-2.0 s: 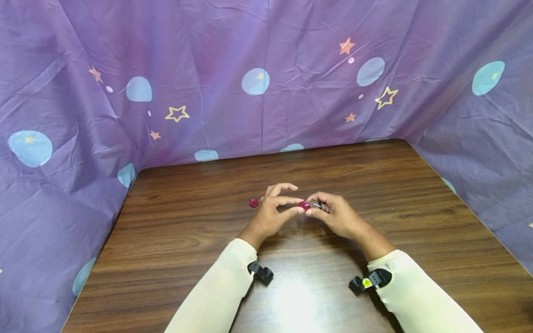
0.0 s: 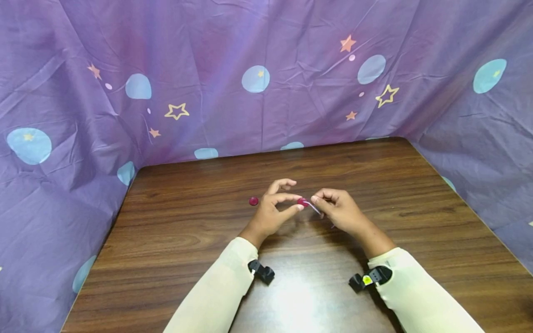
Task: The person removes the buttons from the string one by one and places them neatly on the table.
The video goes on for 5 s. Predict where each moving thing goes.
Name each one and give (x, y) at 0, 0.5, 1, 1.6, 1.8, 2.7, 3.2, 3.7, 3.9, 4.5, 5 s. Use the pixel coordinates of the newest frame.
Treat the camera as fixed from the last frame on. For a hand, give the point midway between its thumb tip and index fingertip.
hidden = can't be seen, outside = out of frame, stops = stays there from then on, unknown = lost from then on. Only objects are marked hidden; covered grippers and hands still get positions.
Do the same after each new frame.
red button: (301, 202) (302, 202) (302, 202) (299, 199) (299, 198) (299, 198) (298, 194) stops
thin purple string: (315, 208) (312, 205) (312, 201) (317, 194) (318, 191) (324, 185) (323, 186) (322, 186) (322, 186) (322, 186) (328, 187)
left hand: (309, 202) (309, 203) (308, 201) (305, 199) (304, 198) (304, 197) (304, 194) stops
right hand: (320, 201) (317, 204) (321, 202) (327, 197) (329, 196) (335, 190) (333, 191) (333, 191) (332, 192) stops

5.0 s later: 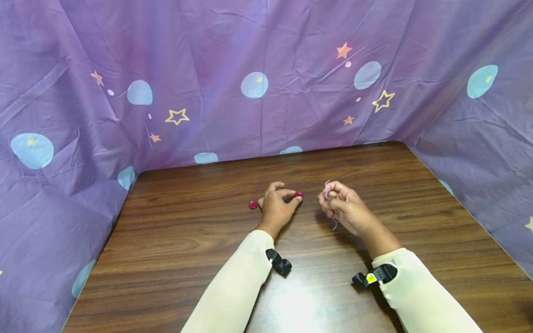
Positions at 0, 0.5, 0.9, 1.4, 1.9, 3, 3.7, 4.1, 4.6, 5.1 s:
translucent gray button: hidden hidden hidden (322, 198) (319, 198) (313, 198) (305, 206) (297, 212) (290, 218) (290, 218)
thin purple string: (326, 190) (318, 197) (317, 199) (324, 201) (325, 199) (320, 201) (313, 207) (307, 213) (302, 216) (300, 216)
left hand: (306, 195) (307, 197) (308, 197) (308, 197) (308, 197) (300, 198) (296, 208) (296, 214) stops
right hand: (331, 199) (327, 191) (326, 194) (323, 196) (321, 198) (318, 198) (311, 207) (304, 213) stops

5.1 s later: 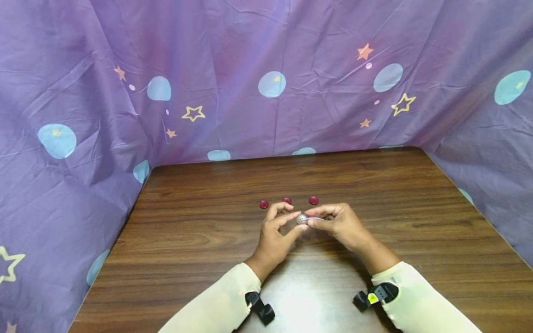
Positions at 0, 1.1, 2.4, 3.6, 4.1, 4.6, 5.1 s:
translucent gray button: (302, 219) (297, 221) (266, 213) (263, 218) stops
left hand: (310, 219) (304, 221) (276, 212) (272, 217) stops

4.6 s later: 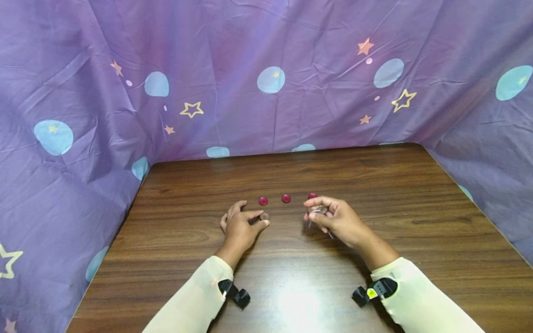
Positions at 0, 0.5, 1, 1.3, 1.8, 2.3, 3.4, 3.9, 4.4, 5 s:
left hand: (274, 216) (274, 216) (274, 215) (274, 215) (274, 215) (274, 215) (271, 210) (267, 205) (282, 205) (299, 207)

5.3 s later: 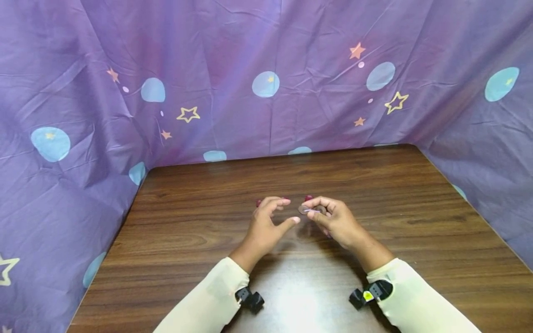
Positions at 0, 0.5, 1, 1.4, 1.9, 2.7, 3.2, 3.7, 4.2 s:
translucent gray button: (304, 209) (302, 210) (302, 210) (302, 212) (300, 212) (299, 211) (297, 210) (295, 209) (291, 209)
right hand: (312, 209) (312, 210) (312, 211) (312, 211) (312, 212) (314, 210) (317, 206) (319, 202) (324, 198)

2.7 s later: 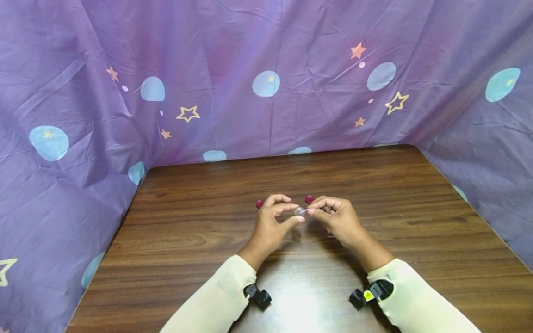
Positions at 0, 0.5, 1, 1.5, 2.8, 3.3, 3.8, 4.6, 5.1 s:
translucent gray button: (299, 211) (297, 210) (295, 210) (292, 209) (283, 211) (285, 215) stops
thin purple string: (306, 210) (308, 208) (309, 205) (313, 201) (317, 196) (317, 197) (315, 198) (315, 198) (328, 200)
left hand: (308, 212) (306, 211) (304, 210) (301, 209) (293, 210) (294, 213) stops
right hand: (314, 210) (317, 206) (320, 203) (324, 198) stops

